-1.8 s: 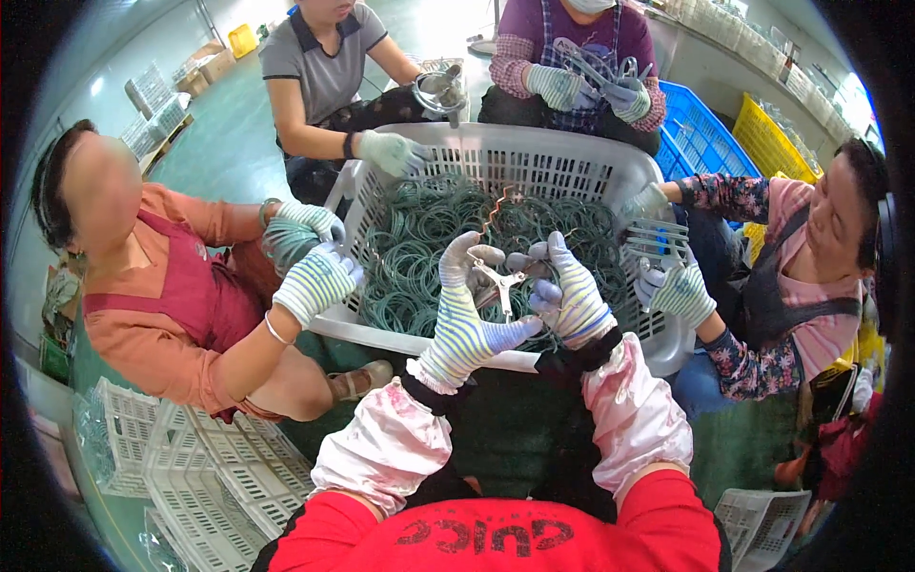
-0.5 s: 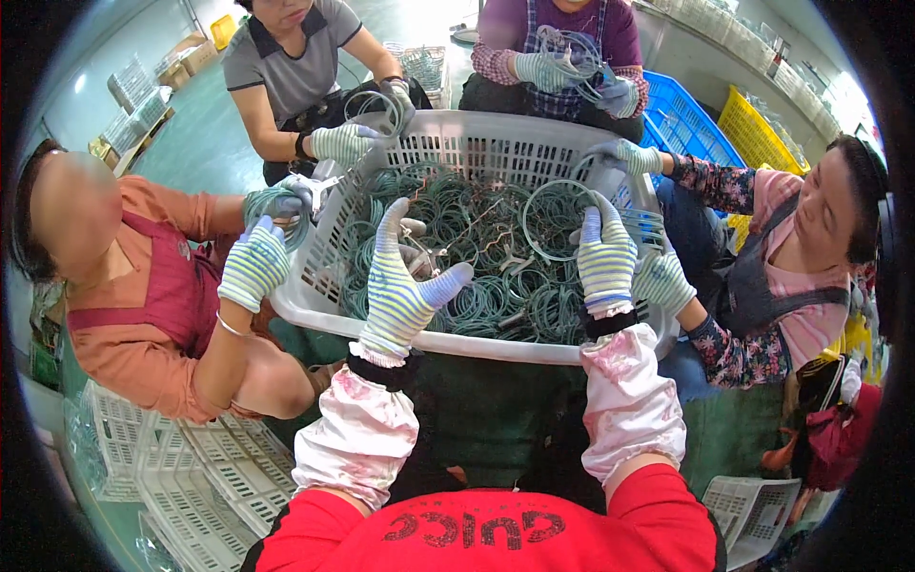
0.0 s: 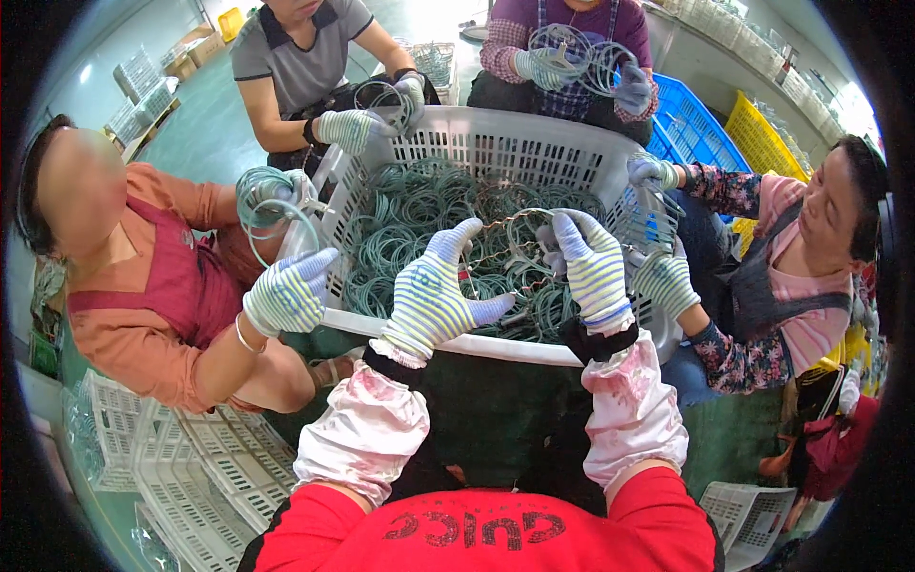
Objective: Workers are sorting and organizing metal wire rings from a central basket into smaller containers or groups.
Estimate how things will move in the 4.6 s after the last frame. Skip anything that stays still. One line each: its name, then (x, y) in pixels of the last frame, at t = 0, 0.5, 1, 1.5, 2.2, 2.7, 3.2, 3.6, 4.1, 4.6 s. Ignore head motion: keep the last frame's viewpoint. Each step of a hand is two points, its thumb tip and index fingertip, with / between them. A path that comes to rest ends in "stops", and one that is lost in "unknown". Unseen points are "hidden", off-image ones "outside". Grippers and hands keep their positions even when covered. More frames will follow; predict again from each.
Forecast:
three-pronged metal ring holder: (479, 267) (476, 264) (485, 254) (463, 264) (465, 270) (475, 269) (481, 279) (472, 272) (452, 259) (436, 255)
pale green wire ring: (533, 246) (509, 243) (494, 228) (474, 242) (479, 255) (485, 251) (494, 270) (478, 254) (462, 241) (443, 235)
left hand: (507, 300)/(472, 223) (508, 296)/(471, 219) (483, 260)/(450, 201) (421, 219)/(461, 219) (440, 226)/(469, 226) (424, 219)/(475, 220) (441, 231)/(488, 237) (433, 231)/(460, 223) (409, 220)/(447, 209) (416, 222)/(425, 200)
right hand: (562, 215)/(551, 216) (530, 253)/(518, 239) (569, 231)/(576, 184) (490, 289)/(492, 232) (473, 288)/(467, 248) (525, 224)/(496, 225) (516, 247)/(498, 237) (522, 245)/(494, 239) (514, 273)/(513, 267) (494, 294)/(503, 292)

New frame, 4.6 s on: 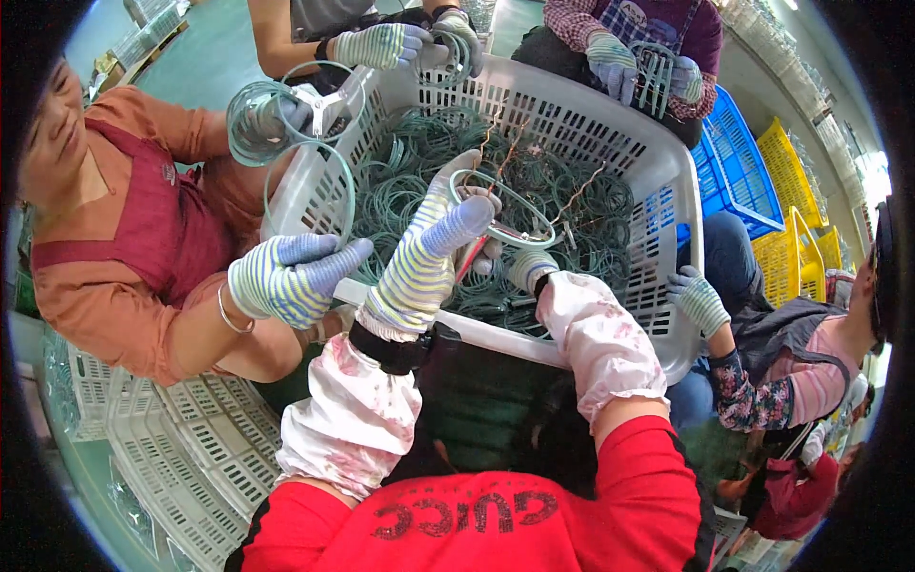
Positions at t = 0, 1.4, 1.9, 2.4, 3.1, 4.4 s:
three-pronged metal ring holder: (489, 233) (528, 257) (533, 248) (523, 253) (527, 247) (489, 237)
pale green wire ring: (502, 209) (535, 247) (537, 253) (535, 247) (534, 241) (500, 218)
pale green wire ring: hidden (584, 237) (574, 234) (555, 204) (567, 220) (508, 198)
left hand: (478, 190)/(479, 159) (569, 296)/(530, 194) (569, 272)/(535, 196) (490, 189)/(529, 199) (567, 283)/(516, 178) (473, 200)/(479, 184)
right hand: (510, 267)/(519, 266) (604, 243)/(595, 231) (660, 214)/(633, 190) (553, 303)/(582, 209) (576, 246)/(591, 205) (510, 280)/(502, 270)

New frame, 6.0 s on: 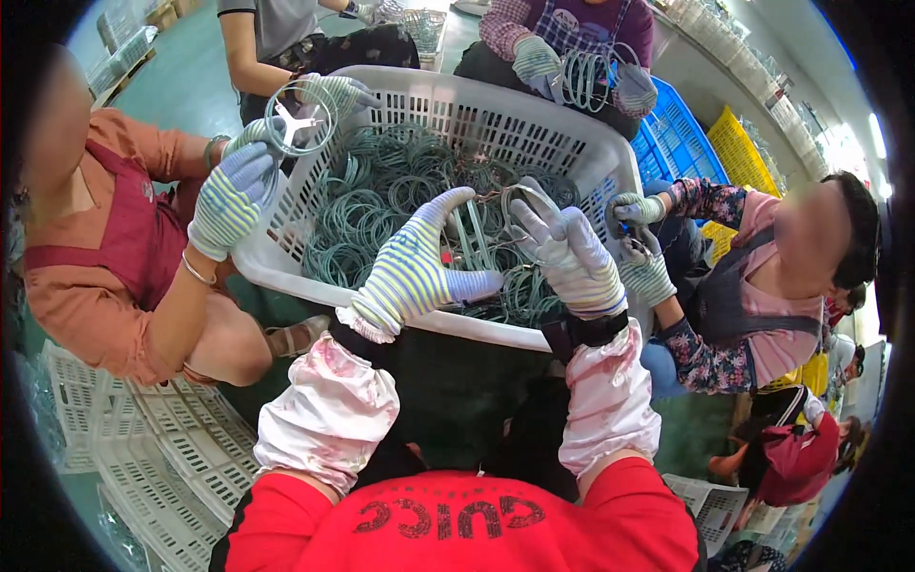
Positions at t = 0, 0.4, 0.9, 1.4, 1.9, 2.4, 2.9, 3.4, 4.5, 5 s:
three-pronged metal ring holder: (460, 246) (460, 245) (448, 233) (433, 224) (394, 201) (397, 205) (457, 244) (464, 251) (453, 243) (451, 243)
pale green wire ring: (463, 240) (464, 239) (446, 225) (439, 218) (398, 188) (401, 193) (455, 243) (463, 248) (447, 238) (443, 236)
pale green wire ring: (480, 236) (481, 233) (464, 219) (444, 200) (398, 171) (402, 178) (473, 235) (481, 245) (464, 237) (460, 237)
pale green wire ring: (529, 217) (503, 223) (482, 218) (451, 183) (399, 156) (403, 162) (491, 230) (499, 242) (485, 237) (482, 237)
pale green wire ring: hidden hidden hidden hidden hidden (487, 205) (553, 218) (534, 234) (517, 224) (525, 222)
left hand: (501, 287)/(468, 196) (499, 281)/(462, 195) (492, 246)/(452, 179) (419, 188)/(432, 195) (357, 171)/(393, 182) (375, 175)/(388, 177) (494, 285)/(460, 187) (496, 297)/(476, 201) (483, 284)/(463, 193) (477, 285)/(462, 188)
right hand: (577, 222)/(557, 228) (516, 250)/(504, 243) (522, 233)/(499, 221) (491, 238)/(485, 230) (431, 271)/(419, 251) (490, 203)/(486, 188) (554, 198)/(537, 189) (527, 203)/(511, 198) (535, 242)/(517, 178) (539, 241)/(521, 173)

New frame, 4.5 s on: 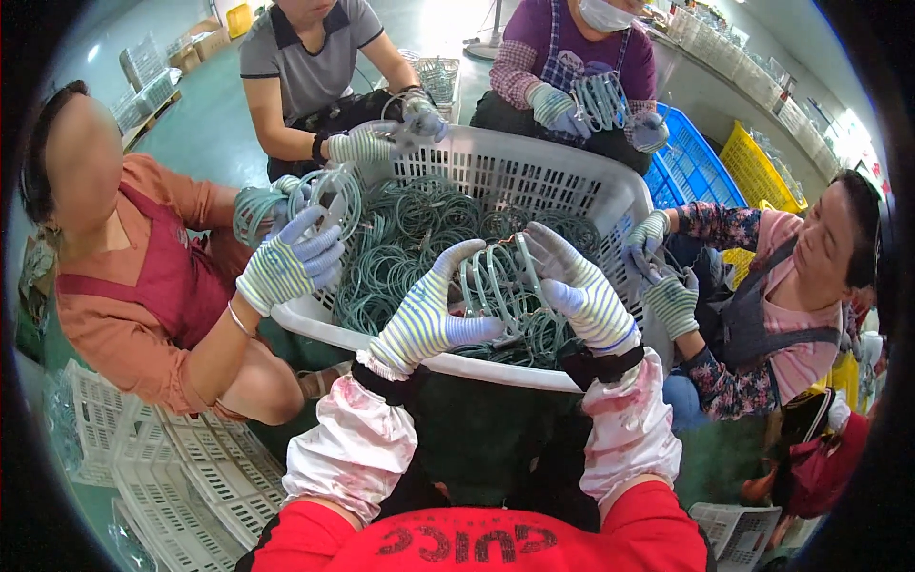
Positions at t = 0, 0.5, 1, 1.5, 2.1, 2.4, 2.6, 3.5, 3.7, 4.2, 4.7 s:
three-pronged metal ring holder: (472, 293) (469, 293) (466, 288) (475, 291) (463, 289) (462, 287) (464, 286) (475, 300) (472, 301) (468, 301) (421, 255)
pale green wire ring: (466, 289) (462, 287) (462, 284) (468, 285) (470, 287) (471, 281) (471, 280) (478, 297) (475, 298) (469, 298) (420, 244)
pale green wire ring: (482, 287) (478, 288) (477, 283) (485, 285) (477, 273) (478, 267) (478, 267) (486, 283) (483, 284) (477, 283) (419, 227)
pale green wire ring: (502, 286) (498, 287) (495, 281) (501, 283) (486, 260) (483, 254) (483, 253) (493, 269) (489, 270) (484, 268) (419, 211)
pale green wire ring: (530, 272) (537, 270) (512, 276) (513, 275) (494, 236) (490, 236) (491, 233) (501, 256) (497, 255) (492, 250) (418, 196)
left hand: (500, 331)/(480, 245) (495, 331)/(478, 241) (499, 324)/(478, 242) (498, 307)/(481, 240) (459, 265)/(457, 241) (442, 257)/(467, 254) (431, 249)/(466, 253) (434, 253)/(479, 262) (432, 252)/(479, 263) (418, 248)/(471, 258) (359, 228)/(423, 226)
right hand: (546, 288)/(530, 228) (550, 288)/(533, 223) (517, 305)/(518, 231) (519, 291)/(518, 234) (517, 274)/(515, 258) (541, 255)/(539, 228) (554, 255)/(545, 222) (540, 298)/(533, 290) (547, 289)/(532, 279) (554, 246)/(534, 237) (469, 322)/(467, 312)

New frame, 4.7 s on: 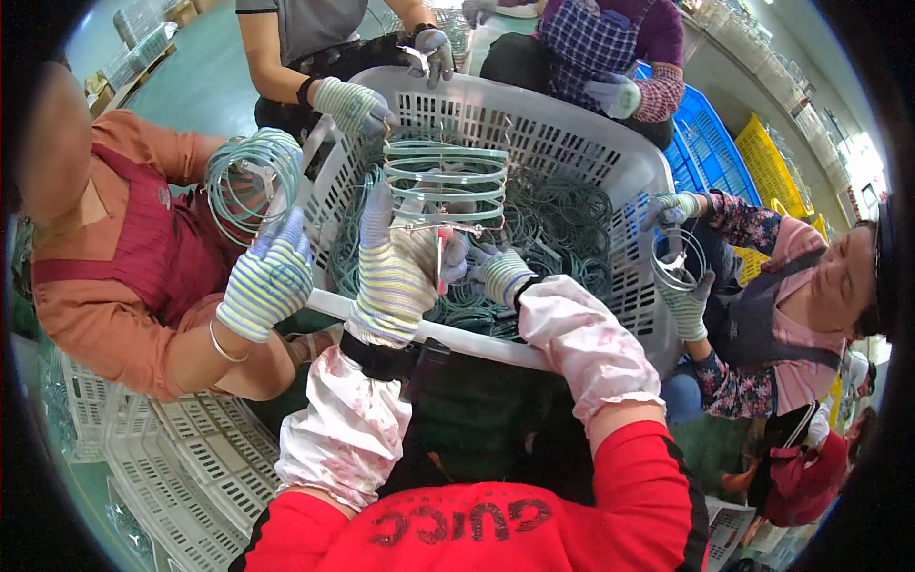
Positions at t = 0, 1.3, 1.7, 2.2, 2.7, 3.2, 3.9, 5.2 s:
three-pronged metal ring holder: (445, 222) (512, 280) (508, 277) (506, 271) (502, 271) (499, 278) (424, 310) (190, 506)
pale green wire ring: (445, 209) (503, 274) (505, 272) (500, 268) (502, 276) (499, 278) (425, 312) hidden
pale green wire ring: (445, 189) (524, 268) (526, 269) (521, 265) (516, 261) (510, 259) (426, 288) hidden
pale green wire ring: (446, 170) (545, 266) (545, 266) (540, 262) (529, 246) (520, 242) (430, 264) hidden
pale green wire ring: (446, 152) (566, 263) (564, 264) (559, 259) (544, 235) (529, 224) (432, 241) hidden
pale green wire ring: hidden (608, 234) (593, 247) (576, 244) (550, 223) (538, 211) (437, 217) hidden
left hand: (374, 186)/(448, 187) (539, 319)/(516, 216) (537, 317)/(515, 219) (536, 307)/(507, 217) (497, 263)/(499, 218) (452, 225)/(506, 230) (328, 271)/(451, 269) (179, 509)/(182, 508)
right hand: (479, 288)/(477, 277) (644, 265)/(627, 265) (631, 269)/(611, 269) (591, 282)/(574, 255) (618, 242)/(597, 210) (595, 255)/(585, 220) (579, 238)/(564, 214) (589, 232)/(572, 217)

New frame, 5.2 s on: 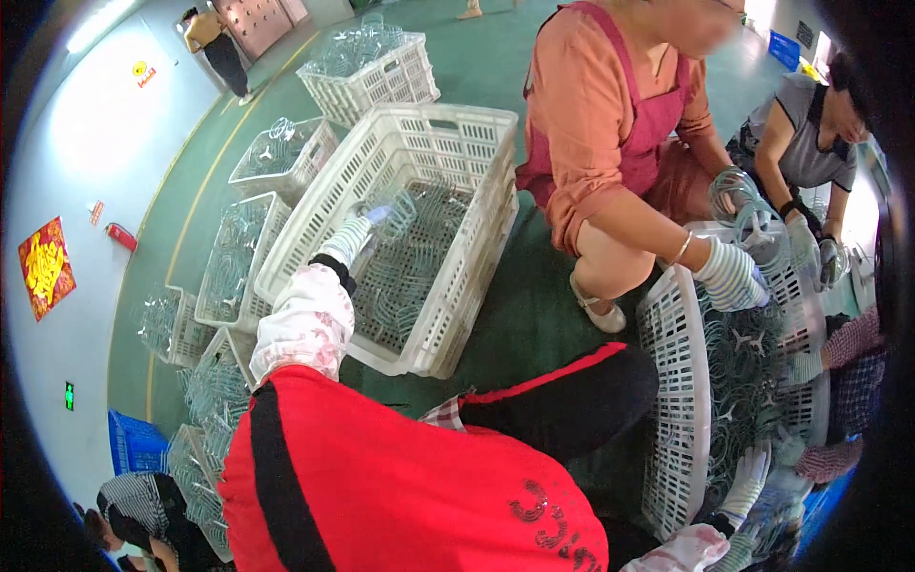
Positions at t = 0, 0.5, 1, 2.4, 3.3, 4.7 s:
three-pronged metal ring holder: hidden hidden hidden (688, 462) (763, 445) (759, 414)
left hand: (385, 206)/(375, 207) (479, 304)/(447, 287) (375, 306)/(367, 301) (771, 387)/(770, 395) (732, 446)/(788, 427) (756, 419)/(789, 364)
right hand: (765, 459)/(767, 443) (729, 541)/(742, 520) (756, 477)/(760, 458) (693, 475)/(696, 477) (786, 456)/(773, 446) (743, 418)/(749, 405)

